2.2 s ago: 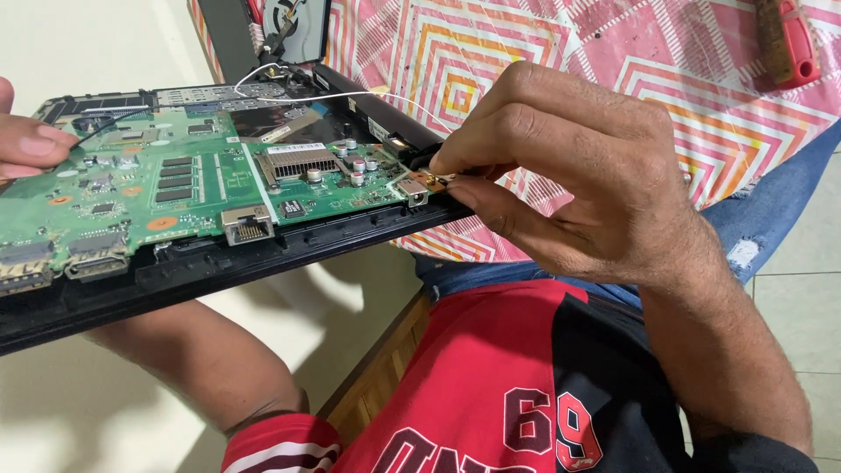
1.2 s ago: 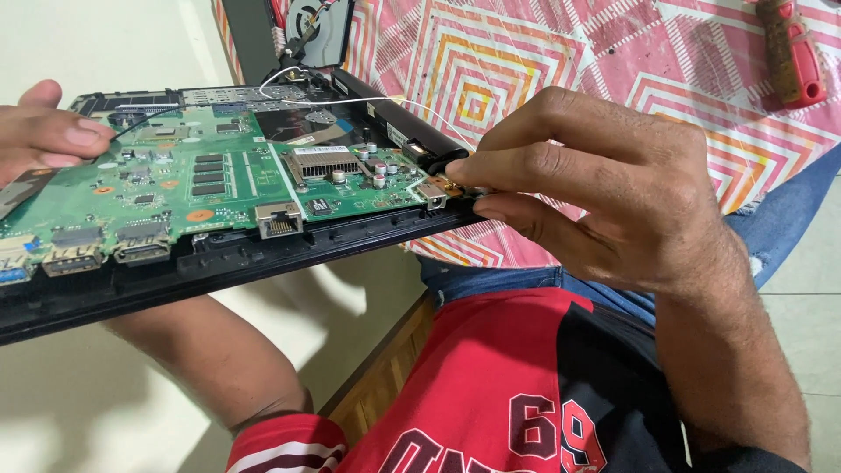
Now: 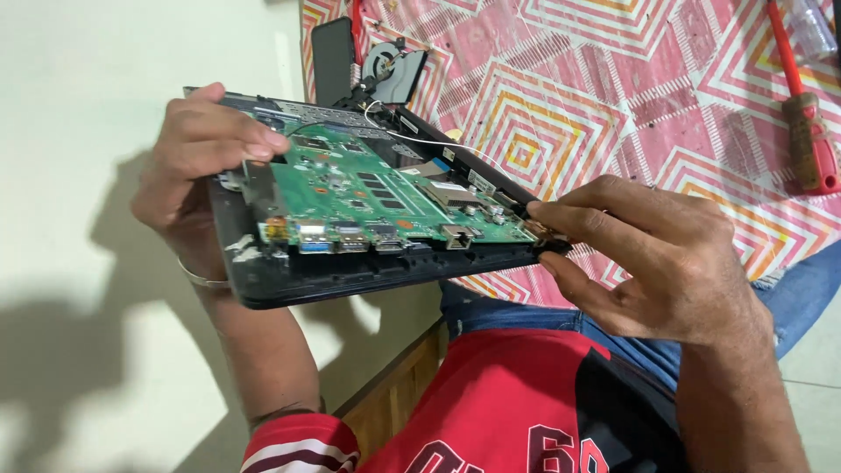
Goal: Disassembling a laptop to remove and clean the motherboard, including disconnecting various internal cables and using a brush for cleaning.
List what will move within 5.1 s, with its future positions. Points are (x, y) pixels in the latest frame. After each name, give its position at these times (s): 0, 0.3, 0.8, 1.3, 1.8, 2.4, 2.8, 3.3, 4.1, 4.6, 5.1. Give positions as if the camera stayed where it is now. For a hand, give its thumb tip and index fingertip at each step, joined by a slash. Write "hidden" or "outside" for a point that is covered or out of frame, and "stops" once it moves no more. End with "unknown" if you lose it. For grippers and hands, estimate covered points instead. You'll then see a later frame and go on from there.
black laptop chassis: (368, 204) (387, 202) (398, 191) (369, 197) (366, 202) (378, 196) (372, 194) (372, 194) (399, 204) (398, 205) (386, 219)
green laptop motherboard: (381, 193) (447, 219) (480, 221) (436, 206) (443, 184) (489, 185) (489, 198) (478, 196) (478, 153) (482, 154) (476, 169)
left hand: (249, 142)/(252, 160) (359, 210)/(371, 198) (437, 239)/(428, 204) (418, 241)/(436, 251) (391, 256)/(421, 268) (392, 254)/(408, 281) (388, 254)/(402, 279) (391, 256)/(391, 281) (373, 271)/(389, 291) (375, 271)/(388, 296) (366, 273)/(392, 277)
right hand: (541, 250)/(536, 212) (564, 272)/(554, 241) (585, 275)/(565, 227) (575, 311)/(525, 291) (588, 285)/(565, 255) (613, 255)/(616, 220) (601, 265)/(636, 211) (585, 261)/(579, 220) (592, 236)/(588, 221) (594, 236)/(589, 223) (588, 241)/(577, 223)

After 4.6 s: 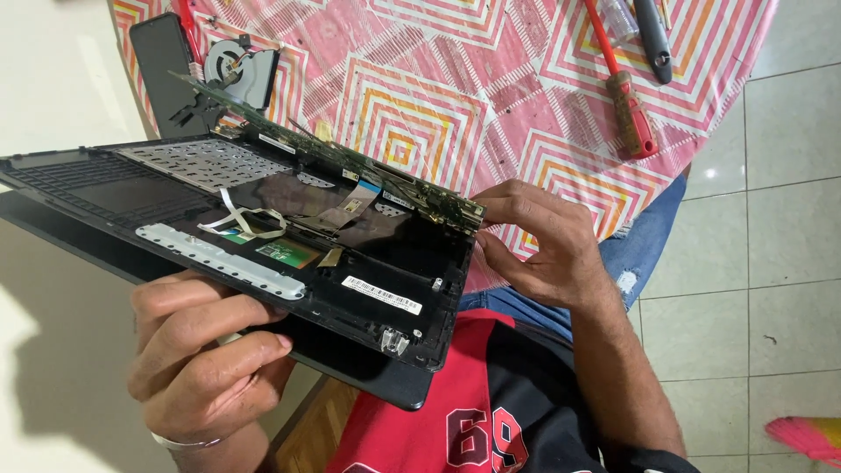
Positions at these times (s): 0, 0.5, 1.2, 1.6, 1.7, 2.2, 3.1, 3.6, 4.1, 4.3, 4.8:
black laptop chassis: (269, 236) (262, 255) (304, 256) (330, 249) (339, 248) (381, 194) (366, 178) (369, 170) (362, 176) (356, 172) (343, 163)
green laptop motherboard: (355, 164) (357, 178) (389, 210) (415, 232) (422, 230) (451, 189) (439, 180) (440, 174) (433, 181) (428, 179) (410, 171)
left hand: (257, 316)/(278, 341) (244, 324)/(275, 322) (347, 350)/(375, 341) (383, 367)/(401, 358) (391, 366)/(408, 354) (439, 314)/(453, 309) (218, 157)/(228, 130) (224, 113)/(229, 88) (214, 115)/(246, 106) (209, 119)/(240, 102) (179, 115)/(217, 88)
right hand: (478, 229)/(471, 218) (473, 235)/(461, 219) (471, 188)/(453, 184) (485, 195)/(473, 188) (495, 188)/(484, 173) (519, 163)/(522, 129) (498, 179)/(506, 128) (487, 184)/(496, 127) (449, 79)/(446, 30) (415, 65)/(406, 23) (410, 55)/(406, 29)

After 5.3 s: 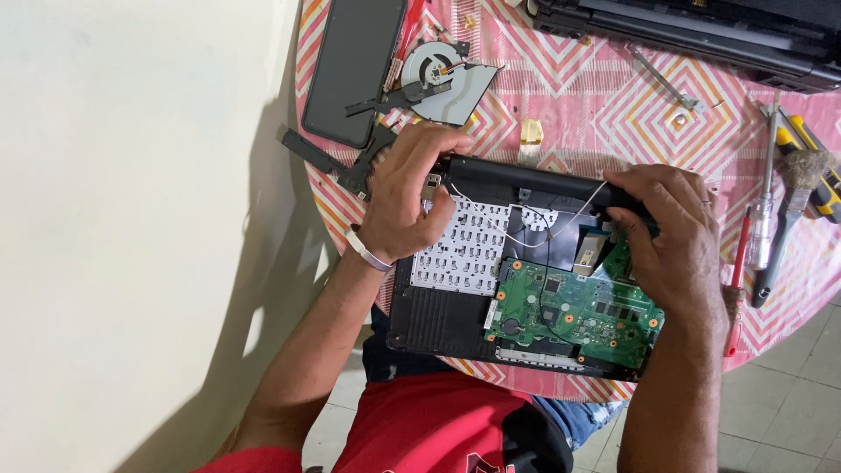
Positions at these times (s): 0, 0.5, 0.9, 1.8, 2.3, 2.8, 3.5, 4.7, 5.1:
green laptop motherboard: (589, 305) (593, 308) (595, 311) (615, 312) (622, 317) (620, 313) (611, 320) (670, 358) (702, 379)
black-handled paintbrush: (788, 221) (788, 221) (788, 221) (788, 221) (788, 221) (790, 216) (638, 333) outside (631, 454)
left hand: (441, 187)/(470, 147) (454, 189)/(475, 167) (465, 190)/(476, 173) (494, 191)/(499, 183) (519, 321)/(542, 296) (508, 372)/(559, 324) (506, 361)/(543, 343) (569, 420)/(581, 353) (609, 448)/(606, 354)
right hand: (610, 206)/(612, 175) (610, 210)/(608, 180) (610, 210)/(609, 178) (706, 334)/(734, 301) (719, 374)/(757, 356) (772, 272)/(803, 253) (647, 365)/(654, 352) outside outside/(639, 471)

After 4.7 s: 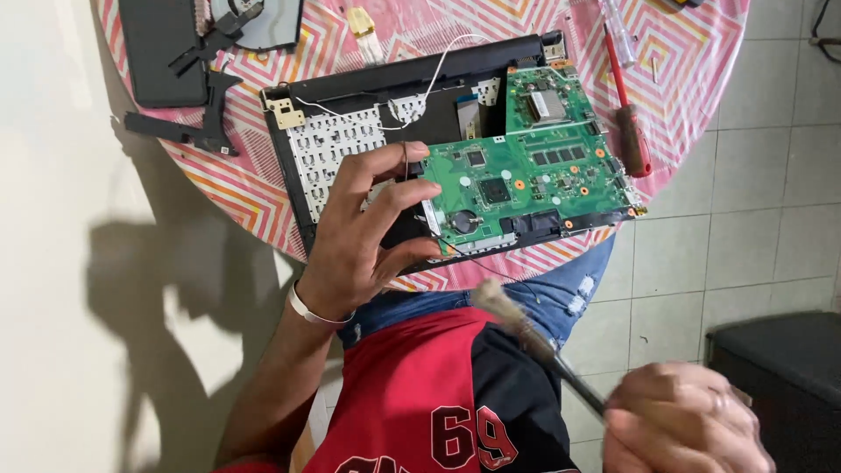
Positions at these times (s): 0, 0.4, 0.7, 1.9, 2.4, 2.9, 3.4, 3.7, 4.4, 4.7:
green laptop motherboard: (532, 164) (562, 167) (567, 165) (555, 187) (483, 186) (471, 180) (549, 175) (551, 175) (535, 182) (559, 178)
black-handled paintbrush: (559, 365) (554, 286) (644, 240) (528, 249) (631, 245) (510, 216) (514, 203) (514, 194) (528, 181) (529, 209)
left hand: (438, 251)/(438, 188) (463, 249)/(454, 176) (473, 249)/(459, 172) (480, 261)/(465, 178) (471, 216)/(435, 148) (479, 220)/(445, 159) (522, 237)/(480, 160) (522, 231)/(478, 159) (486, 218)/(448, 148) (488, 218)/(446, 138)
right hand: (630, 428)/(620, 402) (567, 320)/(568, 299) (665, 266)/(650, 251) (519, 260)/(514, 243) (624, 241)/(614, 227) (519, 255)/(520, 234) (499, 226)/(554, 178) (515, 210)/(553, 174) (535, 197)/(548, 188) (521, 222)/(534, 198)

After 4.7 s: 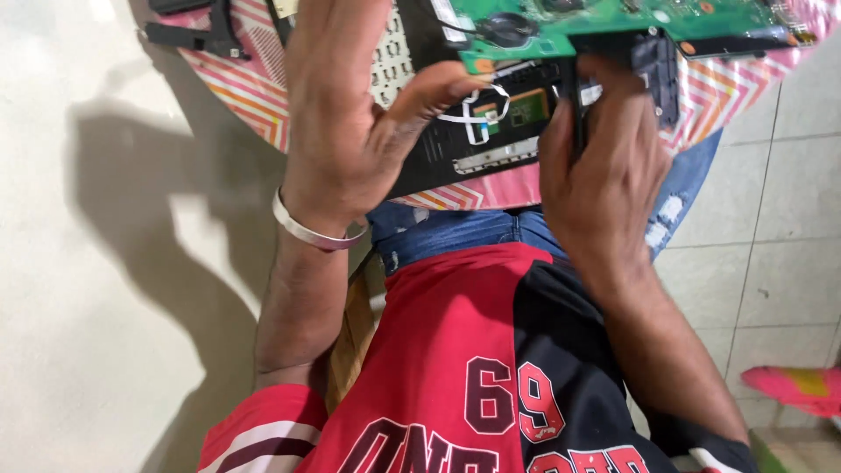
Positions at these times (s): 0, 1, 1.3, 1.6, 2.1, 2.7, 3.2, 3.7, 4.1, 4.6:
green laptop motherboard: (605, 20) (545, 16) (532, 17) (562, 18) outside (588, 6) (590, 19) (573, 42) (571, 46) (565, 44)
black-handled paintbrush: (573, 92) (368, 264) (412, 241) (489, 233) (495, 252) (505, 278) outside outside outside outside
left hand: (478, 77)/outside (447, 122)/(429, 32) (447, 125)/(417, 41) (465, 139)/(426, 53) (436, 135)/(440, 34) (445, 156)/(441, 62) (457, 168)/(452, 88) (468, 177)/(451, 115) (470, 172)/(448, 113) (451, 165)/(444, 104)
right hand: (557, 107)/(575, 69) (424, 266)/(402, 242) (439, 245)/(422, 234) (505, 239)/(482, 213) (571, 248)/(555, 226) (543, 296)/(515, 277) outside outside (709, 11)/outside outside

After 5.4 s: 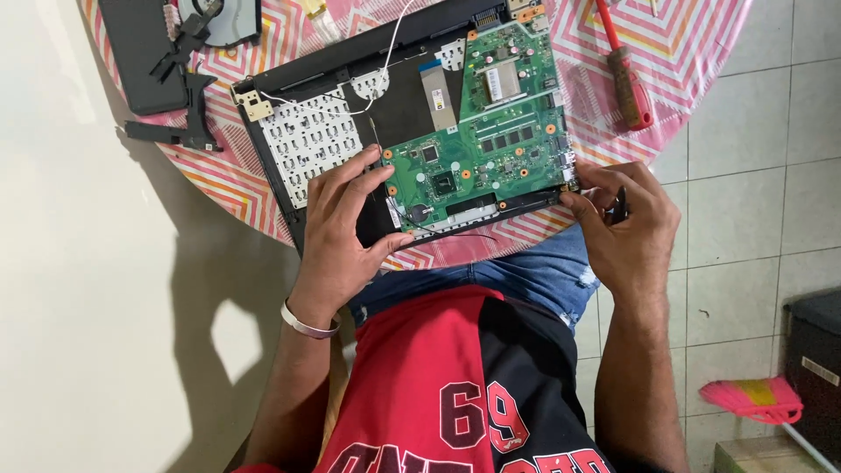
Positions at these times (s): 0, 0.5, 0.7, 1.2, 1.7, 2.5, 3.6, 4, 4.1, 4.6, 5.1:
green laptop motherboard: (486, 145) (492, 147) (497, 145) (504, 146) (486, 152) (483, 153) (485, 150) (490, 142) stops
black-handled paintbrush: (615, 208) (601, 210) (607, 214) (602, 222) (598, 231) (646, 66) (575, 76) stops
left hand: (417, 236)/(391, 169) (412, 223)/(401, 173) (415, 224)/(401, 168) (423, 223)/(406, 159) (408, 224)/(390, 157) (399, 211)/(387, 179) (408, 218)/(393, 172) (417, 215)/(400, 170) stops
right hand: (561, 189)/(580, 166) (572, 185)/(583, 167) (577, 189)/(594, 163) (586, 192)/(595, 169) (566, 204)/(578, 179) (671, 100)/(663, 64) (581, 178)/(570, 151) (576, 188)/(575, 160) (574, 188)/(577, 161) (578, 180)/(575, 165) (579, 177)/(574, 169)

